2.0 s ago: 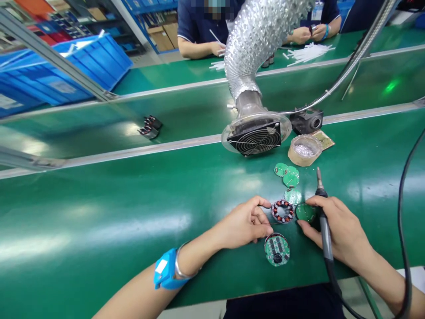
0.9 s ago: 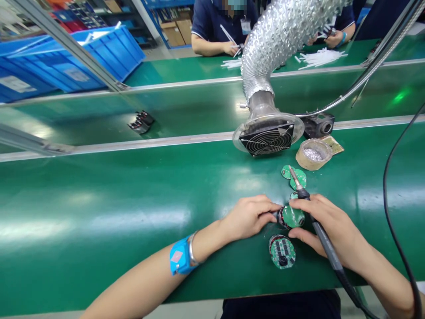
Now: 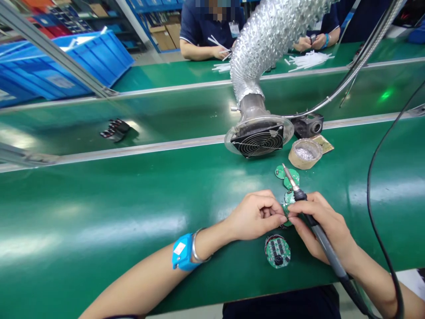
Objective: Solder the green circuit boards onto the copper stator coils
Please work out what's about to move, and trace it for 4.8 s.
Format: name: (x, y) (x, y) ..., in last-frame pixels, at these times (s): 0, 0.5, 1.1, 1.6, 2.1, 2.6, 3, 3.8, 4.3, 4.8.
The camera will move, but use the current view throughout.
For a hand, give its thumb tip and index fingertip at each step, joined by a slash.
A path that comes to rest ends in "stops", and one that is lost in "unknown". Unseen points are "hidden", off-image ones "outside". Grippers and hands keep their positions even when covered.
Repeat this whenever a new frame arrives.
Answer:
soldering iron: (315, 228) (347, 253) (339, 273) (338, 278) (350, 276) (314, 233) (323, 233) (343, 242) (354, 277) (349, 273)
left hand: (287, 221)/(282, 221) (280, 221)/(279, 225) (278, 221)/(278, 225) (279, 220)/(279, 224) (277, 221)/(277, 226) (264, 220)/(276, 218) (289, 227)/(282, 224) (283, 224)/(283, 227) (281, 225)/(282, 228) (279, 224)/(282, 227)
right hand: (296, 217)/(288, 212) (331, 246)/(316, 226) (327, 259)/(311, 247) (326, 264)/(312, 253) (335, 262)/(319, 244) (298, 224)/(288, 216) (300, 224)/(293, 214) (319, 225)/(308, 218) (341, 265)/(326, 252) (336, 263)/(321, 249)

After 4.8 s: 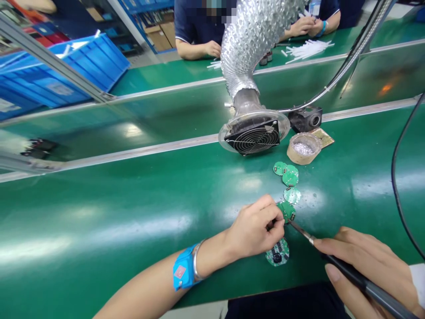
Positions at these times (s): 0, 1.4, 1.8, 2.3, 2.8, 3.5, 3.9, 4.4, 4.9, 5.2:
soldering iron: (349, 271) (312, 217) (310, 217) (307, 213) (314, 209) (344, 250) (343, 252) (352, 250) (340, 195) (319, 213)
left hand: (277, 221)/(280, 225) (276, 225)/(285, 230) (283, 217)/(277, 220) (282, 214)/(279, 218) (275, 212)/(277, 214) (275, 212)/(274, 217) (275, 212)/(274, 217) (275, 212)/(273, 217) (277, 214)/(275, 217) (281, 227)/(276, 217)
right hand: (335, 261)/(319, 247) (293, 219)/(287, 201) (292, 220)/(286, 201) (291, 204)/(280, 196) (295, 203)/(287, 196) (330, 245)/(313, 236) (330, 243)/(314, 236) (336, 244)/(319, 235) (314, 185)/(308, 177) (294, 212)/(290, 212)

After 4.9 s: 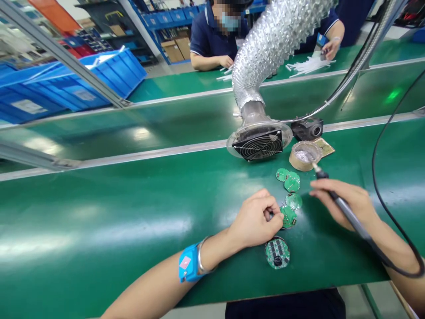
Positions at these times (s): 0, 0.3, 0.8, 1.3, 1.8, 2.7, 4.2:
soldering iron: (339, 201) (318, 218) (312, 224) (312, 231) (321, 224) (309, 242) (319, 239)
copper stator coil: (287, 227) (281, 218) (283, 227) (285, 227) (288, 226) (291, 231) (288, 222)
round green circuit board: (288, 216) (285, 216) (283, 216) (288, 219) (289, 221) (292, 227) (294, 221)
left hand: (278, 218)/(276, 221) (281, 231)/(277, 221) (280, 226)/(278, 217) (282, 229)/(277, 221) (296, 241)/(294, 223) (299, 242)/(296, 218) (279, 233)/(289, 228)
right hand: (314, 191)/(308, 184) (295, 217)/(290, 216) (292, 219)/(284, 213) (291, 230)/(285, 219) (293, 239)/(296, 211) (292, 235)/(295, 211) (291, 231)/(300, 209)

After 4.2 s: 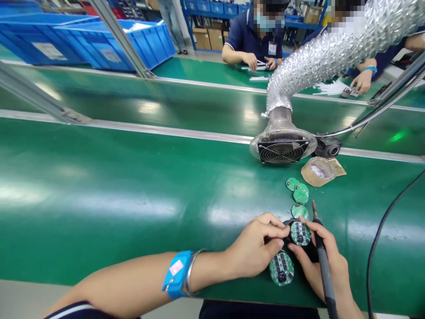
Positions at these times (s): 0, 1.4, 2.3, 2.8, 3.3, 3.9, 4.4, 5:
soldering iron: (323, 257) (334, 251) (340, 249) (349, 258) (348, 258) (386, 219) (342, 127) (333, 132)
copper stator coil: (294, 233) (298, 240) (291, 221) (271, 214) (241, 183) (217, 159) (208, 140) (200, 120)
round green circuit board: (300, 233) (307, 233) (292, 209) (274, 202) (243, 176) (218, 155) (209, 136) (199, 115)
stator with circuit board attached: (282, 269) (282, 269) (282, 269) (282, 269) (279, 272) hidden hidden (190, 113)
copper stator coil: hidden hidden hidden (364, 127) (364, 127) (364, 127) (334, 122) (325, 129)
copper stator coil: hidden hidden (349, 121) (349, 121) (349, 121) (349, 121) (349, 121) (317, 116)
left hand: (284, 242)/(295, 239) (294, 235)/(302, 229) (298, 236)/(300, 216) (281, 226)/(286, 212) outside/(291, 256) (233, 164)/(228, 151) (248, 125)/(244, 112) (295, 129)/(299, 124)
right hand: (295, 242)/(306, 223) (304, 246)/(317, 227) (313, 243)/(320, 223) (327, 240)/(332, 226) (329, 241)/(330, 228) (373, 204)/(363, 196) (330, 128)/(333, 122) (320, 129)/(322, 125)

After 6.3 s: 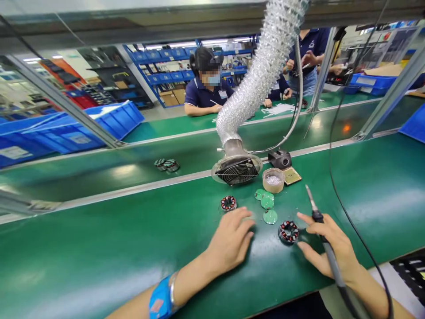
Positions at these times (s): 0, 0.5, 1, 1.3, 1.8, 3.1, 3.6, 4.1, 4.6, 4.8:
soldering iron: (326, 244) (297, 243) (279, 245) (277, 243) (277, 243) (285, 229) (282, 235) (282, 237) (283, 234) (279, 240)
copper stator coil: (288, 233) (281, 242) (265, 245) (263, 244) (263, 242) (260, 238) (254, 240) (258, 240) (261, 245) (259, 244)
round green circuit board: (270, 216) (253, 224) (242, 225) (242, 225) (242, 225) (244, 221) (259, 227) (267, 236) (264, 237) (261, 235)
round green circuit board: (267, 201) (246, 210) stops
round green circuit board: (260, 194) (251, 202) stops
left hand: (247, 228)/(253, 217) (252, 234)/(260, 216) (264, 239)/(257, 241) (259, 238)/(254, 249) (245, 225)/(238, 237) (245, 228)/(236, 226) (261, 225)/(252, 230) (251, 243)/(255, 237) (265, 245)/(260, 246) (264, 244)/(259, 245)
right hand: (298, 239)/(302, 231) (290, 255)/(282, 234) (269, 260)/(264, 237) (270, 256)/(260, 235) (272, 255)/(261, 237) (264, 245)/(267, 221) (260, 239)/(259, 222) (279, 241)/(259, 232) (271, 241)/(259, 228) (269, 236)/(260, 233)

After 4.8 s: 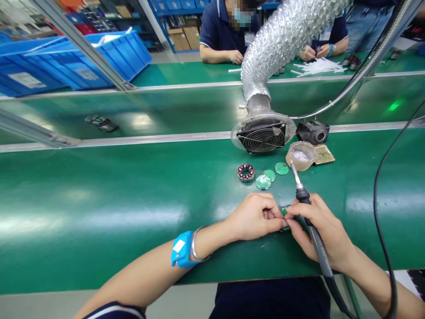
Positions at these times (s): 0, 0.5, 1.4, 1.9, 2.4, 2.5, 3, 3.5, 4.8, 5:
soldering iron: (311, 229) (339, 239) (338, 280) (326, 247) (315, 235) (318, 236) (304, 252) (350, 286) (323, 244) (312, 235)
copper stator coil: (284, 226) (286, 228) (285, 227) (285, 226) (283, 214) (285, 214) hidden hidden (281, 215) (282, 214)
left hand: (286, 225)/(280, 224) (281, 223)/(278, 224) (280, 222)/(279, 223) (280, 222)/(278, 224) (284, 233)/(282, 232) (287, 232)/(284, 232) (277, 229)/(278, 230) (275, 231)/(279, 234) (276, 228)/(278, 231) (275, 234)/(283, 238)
right hand: (296, 220)/(289, 216) (322, 235)/(312, 210) (325, 269)/(309, 254) (309, 237)/(300, 220) (297, 229)/(291, 218) (298, 228)/(293, 219) (294, 236)/(282, 224) (338, 273)/(322, 253) (305, 231)/(297, 221) (295, 225)/(286, 216)

